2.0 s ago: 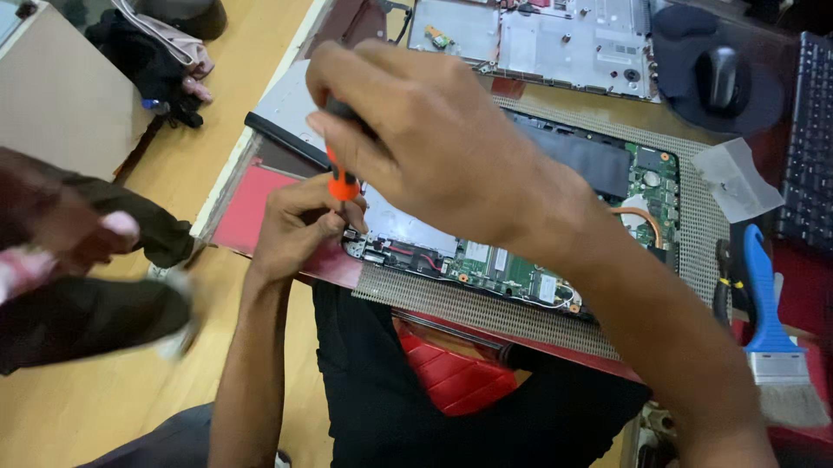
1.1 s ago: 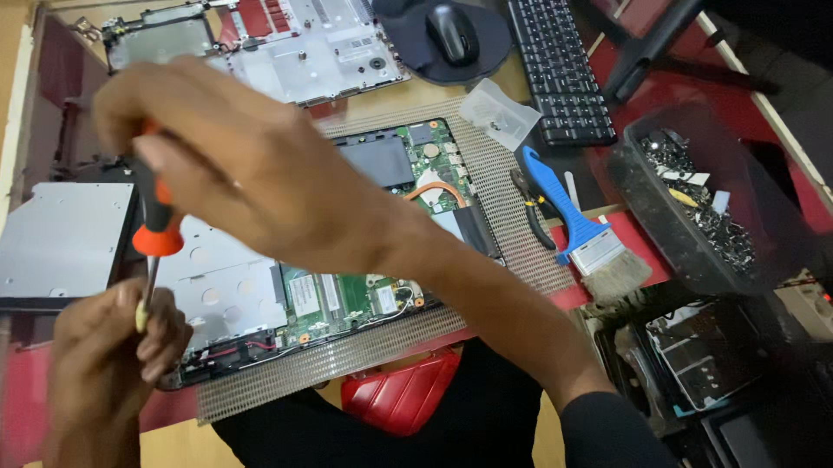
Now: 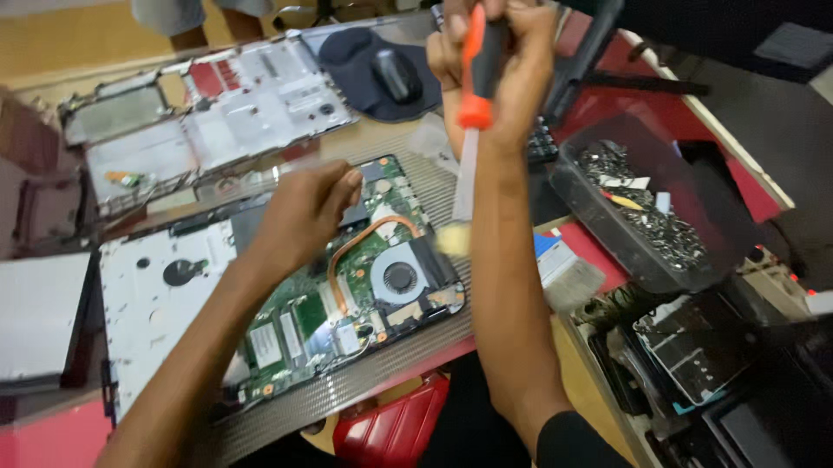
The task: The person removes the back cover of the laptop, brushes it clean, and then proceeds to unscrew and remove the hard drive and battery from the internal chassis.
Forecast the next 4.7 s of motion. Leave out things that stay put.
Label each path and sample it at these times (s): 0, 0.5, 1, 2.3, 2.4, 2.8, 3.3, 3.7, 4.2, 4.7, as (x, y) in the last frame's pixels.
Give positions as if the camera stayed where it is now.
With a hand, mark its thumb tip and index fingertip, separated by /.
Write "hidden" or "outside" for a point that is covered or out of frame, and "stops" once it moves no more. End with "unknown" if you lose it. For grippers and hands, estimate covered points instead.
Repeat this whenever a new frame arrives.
orange and black screwdriver: (475, 112) (553, 105) (524, 89) (420, 365) (422, 367) stops
left hand: (359, 182)/(348, 216) (439, 132)/(435, 133) (383, 156)/(407, 148) (157, 467)/(146, 430) outside/(144, 441) outside/(141, 441) outside/(143, 447) outside/(141, 449) (175, 466)/(143, 449) (172, 466)/(146, 443)
right hand: (504, 14)/(486, 27) (556, 31)/(551, 39) (535, 9)/(530, 21) (349, 352)/(335, 333) (353, 354)/(338, 335) stops

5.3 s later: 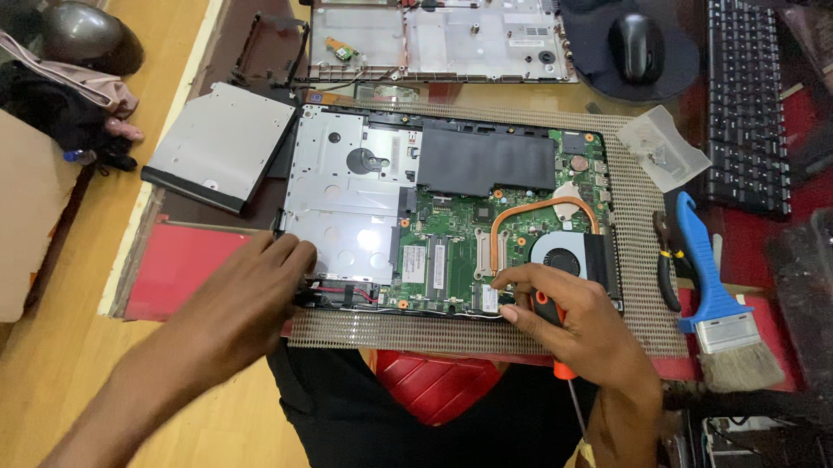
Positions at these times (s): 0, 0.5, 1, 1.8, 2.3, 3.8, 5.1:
orange and black screwdriver: (564, 368) (582, 357) (605, 347) (663, 155) (698, 40) (552, 190) (517, 129)
flat black laptop battery: (487, 161) (487, 161) (487, 161) (496, 150) (492, 151) (455, 164) (462, 165)
right hand: (502, 314)/(493, 298) (508, 308)/(499, 282) (523, 310)/(522, 307) unknown

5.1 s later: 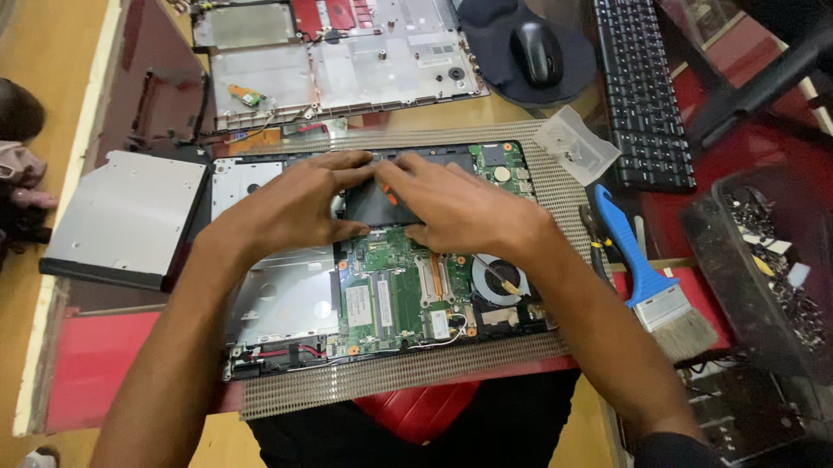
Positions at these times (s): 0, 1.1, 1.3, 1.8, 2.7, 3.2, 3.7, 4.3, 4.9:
orange and black screwdriver: (392, 198) (546, 207) stops
flat black laptop battery: (385, 199) (379, 199) (383, 195) (378, 194) (413, 180) (414, 179) (412, 182) (387, 182) (366, 193)
right hand: (410, 233)/(381, 181) (402, 219)/(397, 186) (393, 234)/(401, 208) (382, 235)/(388, 218) (399, 223)/(372, 212) (399, 227)/(383, 219) (382, 229)/(365, 214) (388, 233)/(352, 190) (389, 235)/(372, 216)

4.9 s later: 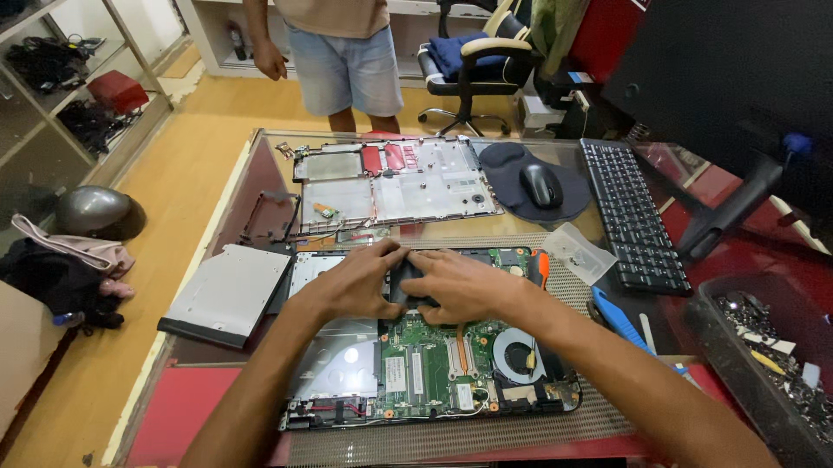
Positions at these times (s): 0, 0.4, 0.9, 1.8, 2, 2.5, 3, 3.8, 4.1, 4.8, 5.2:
orange and black screwdriver: (540, 270) (540, 270) (540, 270) (540, 270) (540, 270) (540, 270) (540, 270) (540, 270) (564, 282) (611, 259) (650, 243)
flat black laptop battery: (409, 281) (405, 281) (412, 283) (423, 283) (431, 278) (457, 237) (444, 237) (418, 184) (419, 188) (409, 196) (409, 196)
left hand: (407, 321)/(414, 260) (407, 321)/(414, 261) (408, 319)/(413, 256) (410, 315)/(417, 255) (411, 309)/(419, 243) (436, 305)/(436, 235) (434, 291)/(427, 219) (419, 227)/(391, 186) (426, 224)/(399, 194) (469, 261)/(473, 242) (537, 331)/(533, 335)
right hand: (425, 315)/(412, 300) (422, 316)/(421, 302) (423, 315)/(432, 301) (425, 307)/(412, 271) (433, 308)/(422, 250) (471, 231)/(477, 192) (449, 274)/(467, 182) (513, 253)/(520, 235) (522, 268)/(536, 259) (523, 215)/(527, 232) (539, 204)/(533, 209)

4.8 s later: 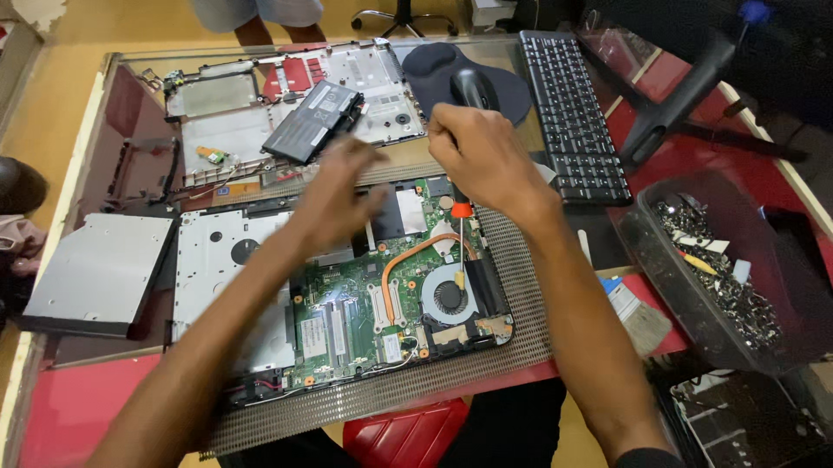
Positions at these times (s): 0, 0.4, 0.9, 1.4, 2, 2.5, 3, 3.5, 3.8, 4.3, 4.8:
orange and black screwdriver: (462, 208) (458, 198) (485, 137) (359, 197) (118, 238) hidden (139, 357) (0, 427) outside (161, 397) (155, 400)
left hand: (385, 196)/(388, 174) (462, 268)/(457, 273) (417, 199)/(420, 202) (316, 185)/(309, 201) (271, 246)/(288, 247) (263, 272)/(299, 276) (268, 270)/(300, 275) (272, 262)/(283, 267) (224, 247)/(230, 253) (244, 391)/(255, 384) (226, 400)/(247, 384)
right hand: (435, 134)/(442, 155) (447, 118)/(439, 125) (454, 96)/(475, 61) (398, 132)/(423, 104) (379, 136)/(412, 111) (384, 138)/(417, 106) (328, 280)/(341, 230) (256, 310)/(265, 261) (292, 258)/(301, 228) (278, 280)/(289, 262) (275, 279)/(291, 258)

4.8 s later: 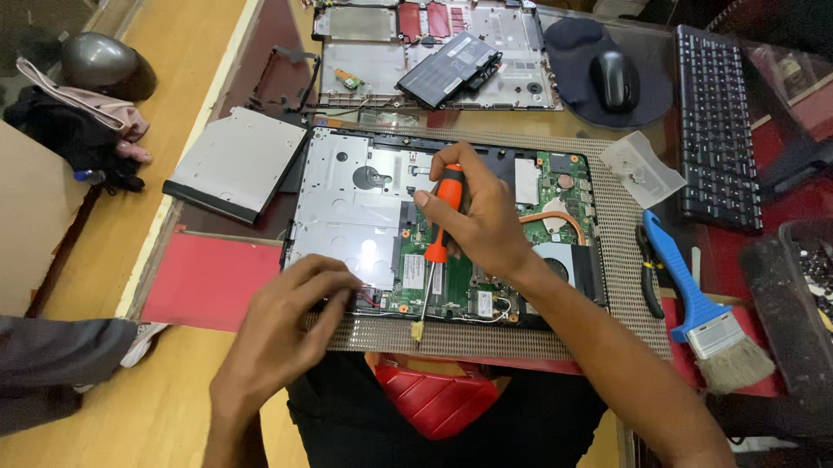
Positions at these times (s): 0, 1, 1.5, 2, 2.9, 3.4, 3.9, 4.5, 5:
left hand: (344, 300)/(361, 292) (368, 306)/(365, 311) (368, 304)/(368, 310) (368, 308)/(367, 311) (369, 309)/(365, 309) (277, 287)/(278, 274) (387, 330)/(386, 319) (358, 309)/(363, 304) (233, 282)/(216, 261)
right hand: (418, 203)/(434, 188) (423, 203)/(440, 187) (434, 194)/(448, 178) (434, 195)/(448, 178) (433, 197)/(447, 178) (429, 200)/(442, 181) (423, 204)/(437, 185) stops

